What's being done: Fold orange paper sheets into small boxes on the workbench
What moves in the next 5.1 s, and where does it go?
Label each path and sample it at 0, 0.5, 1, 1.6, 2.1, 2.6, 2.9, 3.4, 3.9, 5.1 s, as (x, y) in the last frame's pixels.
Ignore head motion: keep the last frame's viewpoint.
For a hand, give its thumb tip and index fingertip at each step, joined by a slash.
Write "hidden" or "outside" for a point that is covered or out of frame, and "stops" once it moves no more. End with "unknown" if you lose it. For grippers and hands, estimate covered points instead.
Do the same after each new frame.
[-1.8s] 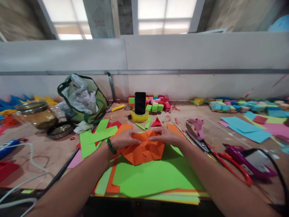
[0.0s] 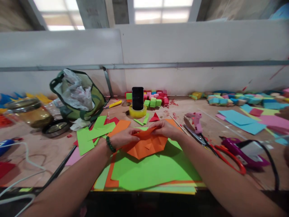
folded orange paper: (145, 144) (148, 143) (148, 140) (147, 155) (149, 158) (148, 154) (150, 156) (148, 152) (151, 156) (146, 138)
left hand: (143, 141)/(147, 135) (145, 141)/(147, 132) (139, 138)/(140, 137) (142, 143)/(140, 142) (146, 144)/(143, 142) (146, 144)/(140, 140) (146, 141)/(145, 136) (142, 138)/(143, 139) (142, 140)/(141, 139) (140, 129)/(141, 126)
right hand: (151, 134)/(148, 132) (154, 133)/(151, 132) (154, 131)/(150, 127) (154, 134)/(145, 129) (153, 136)/(140, 123) (146, 137)/(141, 123) (147, 137)/(143, 123) (148, 136)/(143, 123) (145, 135)/(140, 123) (150, 127)/(149, 125)

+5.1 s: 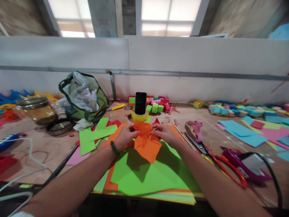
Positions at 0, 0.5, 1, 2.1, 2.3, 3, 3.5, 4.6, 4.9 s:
folded orange paper: (147, 142) (147, 149) (145, 150) (146, 153) (144, 152) (152, 156) (152, 149) (151, 156) (150, 157)
left hand: (142, 133)/(142, 130) (141, 137)/(143, 133) (139, 138)/(142, 136) (144, 141)/(145, 142) (143, 139)/(144, 140) (143, 141)/(144, 140) (140, 139)/(141, 138) (143, 142)/(146, 142) (144, 144)/(148, 143)
right hand: (151, 132)/(150, 130) (148, 137)/(147, 135) (145, 137)/(146, 135) (147, 139)/(147, 132) (147, 135)/(147, 133) (149, 144)/(146, 137) (152, 143)/(155, 145) (149, 144)/(149, 143) (150, 142)/(148, 142)

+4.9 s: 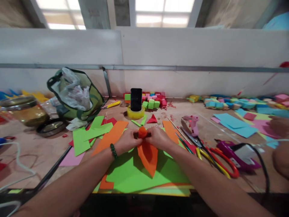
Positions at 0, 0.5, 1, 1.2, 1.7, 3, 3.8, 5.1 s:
folded orange paper: (147, 153) (146, 152) (146, 150) (147, 152) (147, 151) (147, 155) (146, 145) (143, 156)
left hand: (141, 141)/(144, 139) (140, 139)/(142, 140) (142, 139)/(143, 139) (140, 139)/(141, 141) (139, 140)/(141, 141) (138, 141)/(141, 143) (138, 121)/(149, 132) (141, 139)/(142, 139)
right hand: (146, 139)/(145, 138) (145, 138)/(144, 138) (143, 137)/(144, 137) (142, 136)/(143, 135) (146, 138)/(145, 139) (145, 137)/(143, 138) (150, 132)/(147, 132) (147, 138)/(146, 138)

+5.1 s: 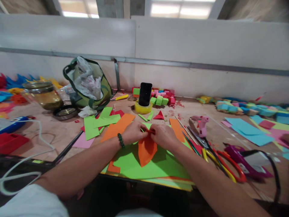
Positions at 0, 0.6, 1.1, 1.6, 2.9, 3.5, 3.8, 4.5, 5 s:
folded orange paper: (147, 149) (147, 150) (147, 152) (148, 152) (147, 127) (151, 133) (151, 136) (152, 139) (152, 133)
left hand: (147, 133)/(148, 133) (144, 133)/(146, 134) (143, 136)/(146, 137) (144, 135)/(146, 137) (142, 130)/(147, 131) (143, 130)/(150, 131) (144, 129)/(151, 127) (145, 134)/(147, 132) (148, 130)/(145, 128)
right hand: (153, 133)/(152, 132) (154, 133)/(151, 134) (153, 136)/(152, 137) (152, 135)/(153, 137) (150, 123)/(153, 114) (158, 128)/(154, 128) (157, 129)/(152, 130) (158, 132)/(153, 134) (158, 127)/(157, 125)

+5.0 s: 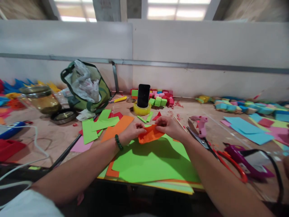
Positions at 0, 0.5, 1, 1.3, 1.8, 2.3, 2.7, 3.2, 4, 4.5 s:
folded orange paper: (151, 134) (151, 134) (151, 132) (151, 136) (152, 140) (151, 137) (150, 139) (150, 141) (147, 133) (148, 131)
left hand: (147, 132)/(144, 130) (148, 131)/(145, 130) (147, 130)/(145, 129) (145, 132)/(145, 130) (145, 137)/(147, 136) (146, 136)/(148, 133) (145, 137)/(148, 137) (142, 137)/(148, 137) (144, 133)/(148, 133) (144, 132)/(147, 132)
right hand: (156, 129)/(156, 126) (154, 133)/(153, 129) (156, 131)/(155, 126) (160, 130)/(157, 129) (156, 133)/(150, 126) (153, 135)/(148, 126) (153, 136)/(155, 138) (149, 133)/(148, 134) (150, 128)/(152, 128) (153, 126)/(151, 126)

